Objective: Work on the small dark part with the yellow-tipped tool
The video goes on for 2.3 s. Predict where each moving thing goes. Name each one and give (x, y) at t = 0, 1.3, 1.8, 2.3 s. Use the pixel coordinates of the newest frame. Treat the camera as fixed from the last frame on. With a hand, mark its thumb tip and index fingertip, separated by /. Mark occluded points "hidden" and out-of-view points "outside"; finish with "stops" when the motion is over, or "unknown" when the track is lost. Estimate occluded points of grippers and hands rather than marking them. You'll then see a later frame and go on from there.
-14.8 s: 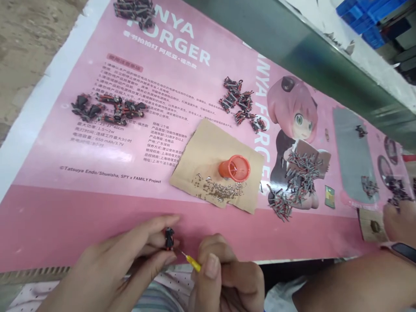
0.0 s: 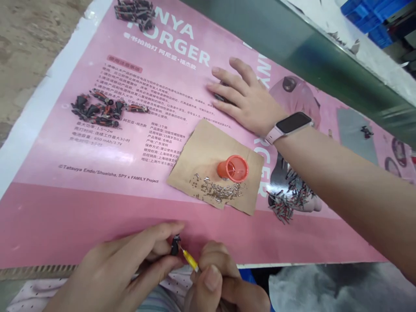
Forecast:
yellow-tipped long brush tool: (193, 263) (393, 193) (392, 168) (344, 300)
right hand: (252, 71)/(220, 99) (276, 149)/(259, 162) (259, 166)/(246, 175) (285, 239)/(274, 254)

